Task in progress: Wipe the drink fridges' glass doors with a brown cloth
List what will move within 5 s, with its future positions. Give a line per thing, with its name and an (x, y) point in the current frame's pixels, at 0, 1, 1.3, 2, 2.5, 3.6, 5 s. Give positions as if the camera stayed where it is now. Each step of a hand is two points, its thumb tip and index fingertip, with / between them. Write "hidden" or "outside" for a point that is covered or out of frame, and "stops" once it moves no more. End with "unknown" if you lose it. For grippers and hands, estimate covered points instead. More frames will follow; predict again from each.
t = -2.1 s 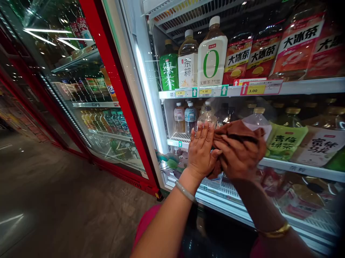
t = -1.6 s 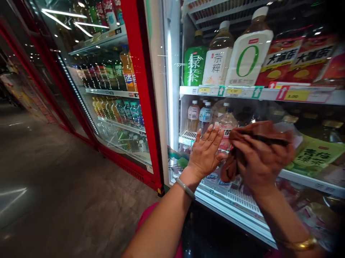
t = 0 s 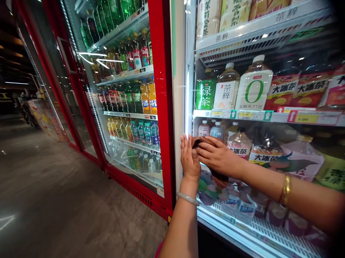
brown cloth: (208, 152) (212, 116) (221, 110) (285, 57) (337, 51) outside hidden
left hand: (195, 151)/(190, 135) (206, 114)/(200, 103) (210, 102)/(200, 91) (312, 56)/(277, 32) outside/(318, 29) outside outside
right hand: (202, 156)/(197, 155) (214, 118)/(205, 116) (221, 111)/(215, 109) (283, 77)/(276, 69) (304, 96)/(306, 76) outside unknown

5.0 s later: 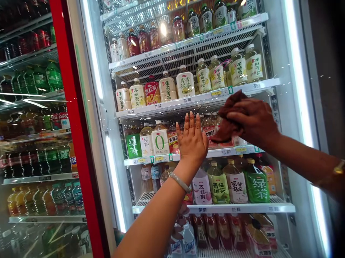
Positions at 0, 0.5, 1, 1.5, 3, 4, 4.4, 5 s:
brown cloth: (229, 117) (237, 118) (248, 109) (254, 111) (273, 110) (266, 104) (243, 78) (221, 89)
left hand: (203, 133)/(199, 114) (216, 133)/(212, 113) (232, 128)/(228, 107) (244, 125)/(238, 104) (265, 127)/(257, 104) (247, 106)/(243, 86) (233, 96)/(227, 78) (207, 97)/(201, 79)
right hand: (227, 126)/(224, 119) (234, 128)/(230, 120) (243, 125)/(240, 117) (250, 123)/(246, 117) (272, 122)/(268, 111) (262, 110)/(257, 104) (239, 92)/(238, 81) (220, 101)/(217, 91)

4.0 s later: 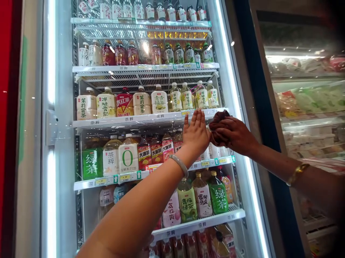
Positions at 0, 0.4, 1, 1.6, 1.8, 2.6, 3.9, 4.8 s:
brown cloth: (220, 128) (204, 106) (188, 113) (181, 115) (173, 96) (151, 116) (105, 132) (79, 129)
left hand: (207, 128)/(204, 112) (197, 119)/(193, 104) (176, 118)/(172, 102) (157, 117)/(154, 100) (151, 116)/(149, 100) (131, 123)/(131, 106) (87, 128)/(87, 111) (73, 134)/(70, 118)
right hand: (217, 132)/(214, 127) (201, 116)/(201, 107) (187, 122)/(185, 113) (177, 121)/(174, 113) (167, 105)/(169, 98) (147, 123)/(142, 116) (100, 129)/(99, 129) (73, 132)/(75, 128)

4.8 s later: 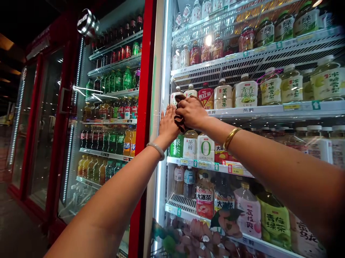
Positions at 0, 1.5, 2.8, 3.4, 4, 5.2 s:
brown cloth: (182, 115) (225, 113) (270, 107) (266, 123) (288, 138) (277, 209)
left hand: (178, 119)/(175, 107) (217, 111)/(216, 97) (242, 120)/(240, 103) (247, 140)/(246, 121) (248, 148)/(246, 130) (250, 200)/(254, 184)
right hand: (180, 117)/(178, 114) (224, 116)/(221, 113) (257, 114)/(263, 107) (255, 135)/(256, 127) (267, 147)/(274, 140) (273, 216)/(270, 211)

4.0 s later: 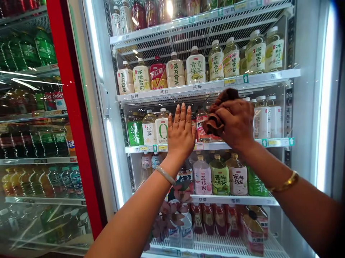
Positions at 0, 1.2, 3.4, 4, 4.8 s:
brown cloth: (220, 111) (214, 173) (219, 186) (234, 189) (245, 179)
left hand: (193, 125)/(190, 107) (197, 171)/(197, 157) (203, 190)/(199, 175) (216, 194)/(212, 177) (224, 192)/(219, 174)
right hand: (206, 122)/(211, 114) (212, 179)/(209, 176) (213, 197)/(214, 187) (224, 199)/(225, 189) (236, 189)/(234, 175)

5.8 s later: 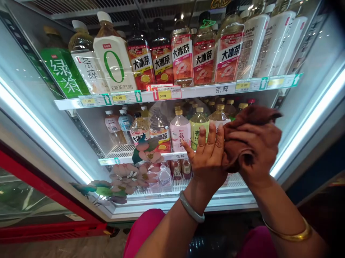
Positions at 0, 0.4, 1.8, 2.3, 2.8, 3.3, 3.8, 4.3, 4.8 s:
brown cloth: (246, 135) (270, 131) hidden (294, 145) (294, 147) (281, 141) (247, 139) (233, 133) (206, 133)
left hand: (222, 149)/(220, 127) (227, 149)/(229, 126) (244, 160)/(250, 137) (240, 165)/(247, 143) (237, 166)/(241, 146) (225, 162)/(225, 141) (211, 160)/(210, 139) (188, 159)/(186, 137) (162, 162)/(158, 143)
right hand: (237, 149)/(234, 134) (255, 143)/(253, 129) unknown

